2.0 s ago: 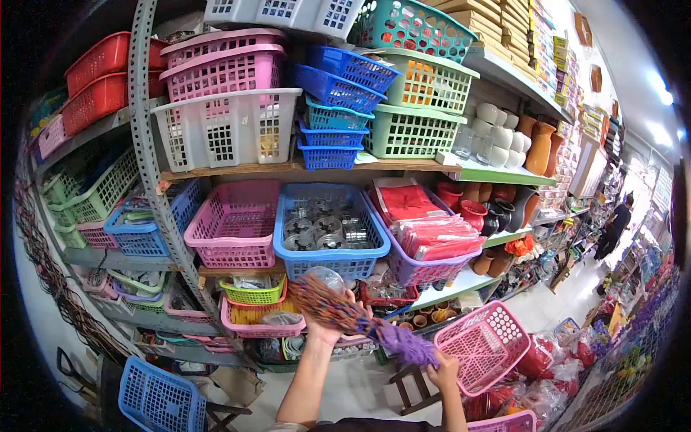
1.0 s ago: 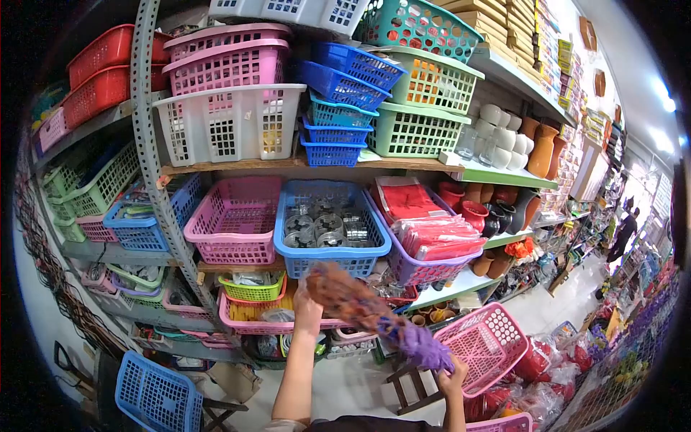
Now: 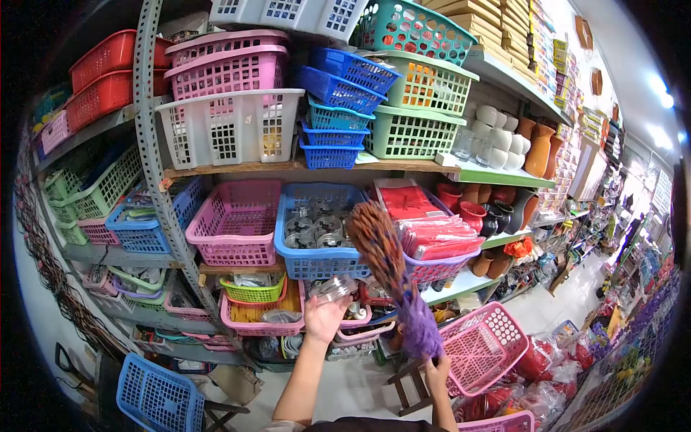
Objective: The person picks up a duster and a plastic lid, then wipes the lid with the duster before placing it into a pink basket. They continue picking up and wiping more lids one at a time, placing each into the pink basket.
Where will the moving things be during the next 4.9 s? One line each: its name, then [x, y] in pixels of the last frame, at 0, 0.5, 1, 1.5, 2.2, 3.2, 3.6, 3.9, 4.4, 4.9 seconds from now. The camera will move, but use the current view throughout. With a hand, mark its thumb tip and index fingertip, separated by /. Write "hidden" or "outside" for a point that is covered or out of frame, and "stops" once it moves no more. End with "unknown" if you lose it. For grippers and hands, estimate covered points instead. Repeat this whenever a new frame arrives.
purple and brown feather duster: [404, 294] [411, 300] [387, 305] [358, 325] [421, 276] [427, 223] stops
round clear lidded container: [333, 289] [338, 293] [332, 291] [340, 291] [345, 289] [345, 289] [341, 283] [342, 265] [328, 236] [331, 241]
left hand: [313, 297]/[332, 278] [316, 293]/[338, 276] [312, 290]/[336, 276] [310, 286]/[340, 275] [337, 297]/[345, 281] [340, 293]/[343, 279] [334, 280]/[329, 266] [335, 275]/[324, 254] [320, 246]/[309, 224] [324, 267]/[310, 235]
right hand: [427, 353]/[427, 352] [429, 358]/[432, 350] [412, 363]/[414, 360] [403, 368]/[405, 356] [446, 334]/[460, 318] [367, 284]/[364, 277] [351, 286]/[356, 272] [355, 265]/[357, 256] [338, 239]/[348, 226] [346, 236]/[351, 229]

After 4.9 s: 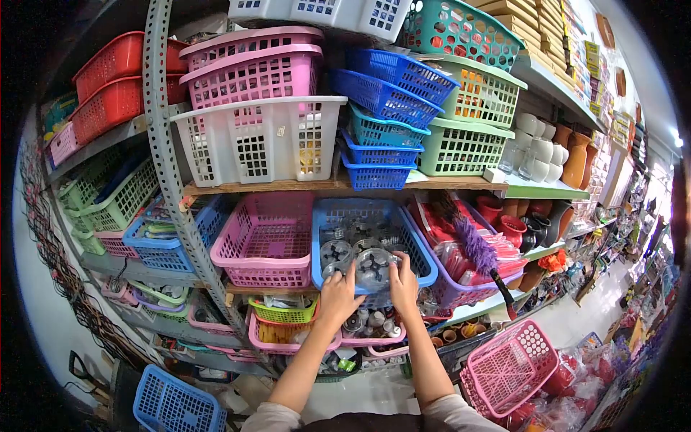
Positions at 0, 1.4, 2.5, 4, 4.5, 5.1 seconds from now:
round clear lidded container: [375, 268] [387, 274] [333, 223] hidden hidden hidden
large blue plastic basket: [371, 246] [375, 263] [372, 259] [371, 266] stops
left hand: [367, 295]/[352, 261] [335, 249]/[336, 250] [335, 252]/[337, 249] [470, 378]/[478, 367] outside outside
right hand: [393, 263]/[397, 253] [399, 256]/[400, 249] [336, 222]/[330, 214] [473, 383]/[485, 371] outside outside

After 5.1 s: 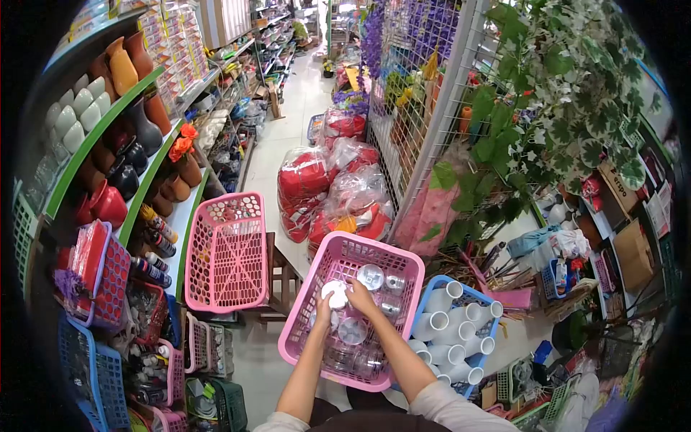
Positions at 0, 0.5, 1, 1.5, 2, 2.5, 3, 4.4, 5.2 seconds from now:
purple and brown feather duster: [71, 284] [71, 284] [71, 284] [71, 284] [70, 280] [130, 352] [146, 360] [146, 358] [141, 321]
round clear lidded container: [336, 294] [337, 284] [269, 290] [119, 375] [101, 397] [100, 395] [88, 383] [93, 407] [91, 397]
left hand: [329, 291]/[326, 286] [337, 288]/[321, 280] [261, 305]/[249, 278] [110, 390]/[111, 355] [96, 409]/[92, 381] [91, 401]/[86, 377] [88, 400]/[82, 375] unknown
right hand: [342, 289]/[346, 279] [344, 282]/[354, 277] [289, 276]/[290, 276] [114, 367]/[119, 359] [82, 296]/[68, 279] [166, 353]/[157, 343] [178, 355]/[171, 344] [179, 364]/[182, 356] [193, 351]/[196, 348]

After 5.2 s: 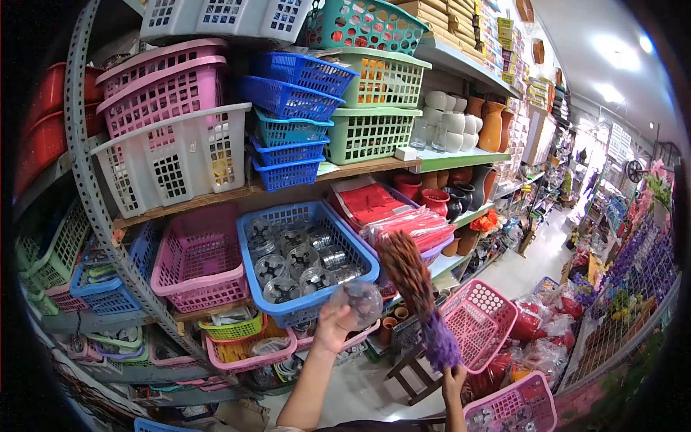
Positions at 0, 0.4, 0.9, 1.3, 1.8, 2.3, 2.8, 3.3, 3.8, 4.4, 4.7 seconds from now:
purple and brown feather duster: [426, 311] [425, 323] [430, 313] [446, 307] [396, 326] [408, 338] [405, 324] [412, 227] [392, 218] stops
round clear lidded container: [356, 305] [356, 308] [365, 302] [356, 300] [348, 310] [338, 305] [335, 309] [330, 309] [330, 309] [343, 304] [339, 319]
left hand: [348, 307]/[350, 289] [364, 315]/[357, 303] [370, 309]/[355, 302] [354, 300]/[332, 280] [326, 296]/[361, 289] [311, 295]/[344, 286] [307, 298]/[343, 290] [300, 300]/[342, 294] [301, 299]/[344, 295] [305, 287]/[304, 285] [287, 278]/[284, 286]
right hand: [443, 364]/[443, 363] [451, 365]/[456, 364] [459, 361]/[463, 359] [457, 360]/[461, 363] [437, 366]/[442, 366] [453, 371]/[457, 367] [451, 362]/[455, 354] [446, 268]/[453, 245] [386, 255]/[389, 236] [339, 318]/[337, 277] [339, 335]/[330, 302]

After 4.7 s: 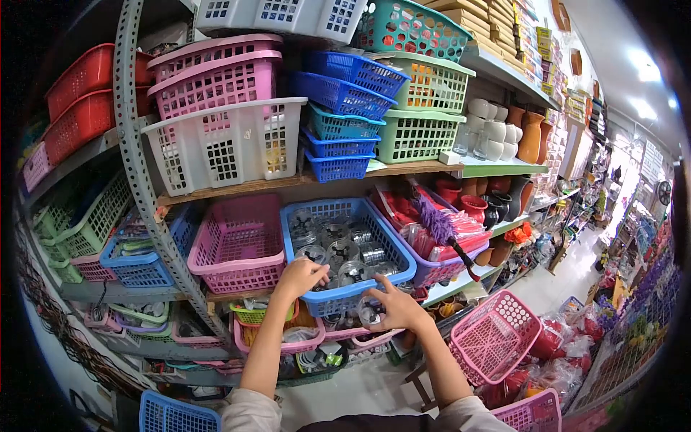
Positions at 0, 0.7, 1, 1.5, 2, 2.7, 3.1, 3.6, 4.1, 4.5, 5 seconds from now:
round clear lidded container: [374, 311] [386, 336] [385, 344] [386, 324] [314, 228] [303, 217] [301, 220] [298, 221] stops
large blue plastic basket: [344, 254] [350, 266] [352, 272] stops
left hand: [328, 267]/[324, 275] [291, 243]/[282, 226] [290, 237]/[280, 221] stops
right hand: [372, 326]/[367, 294] [385, 353]/[379, 320] [383, 364]/[378, 335] [391, 350]/[384, 319] [312, 215]/[307, 231] [308, 219]/[309, 203] [313, 222]/[307, 208] [316, 237]/[306, 224] [303, 240]/[299, 226] [300, 239]/[298, 217] [311, 245]/[306, 221]

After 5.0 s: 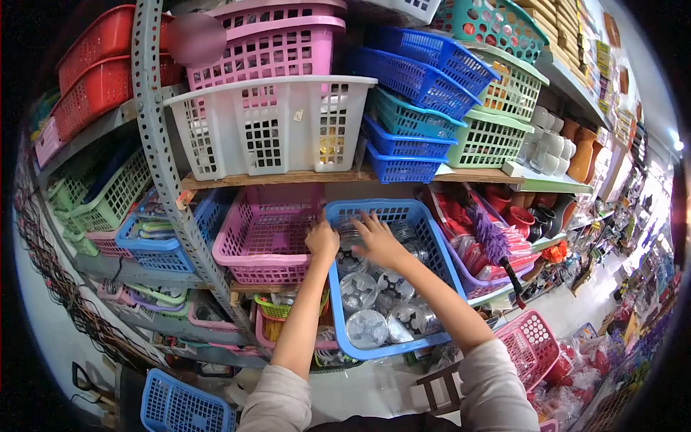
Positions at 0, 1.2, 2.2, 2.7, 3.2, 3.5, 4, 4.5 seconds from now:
large blue plastic basket: [392, 278] [390, 258] [377, 245] stops
left hand: [331, 229]/[322, 211] [393, 327]/[386, 312] [459, 369]/[472, 358] outside outside outside outside outside
right hand: [357, 248]/[354, 220] [411, 321]/[405, 306] [459, 373]/[474, 359] outside outside outside outside outside

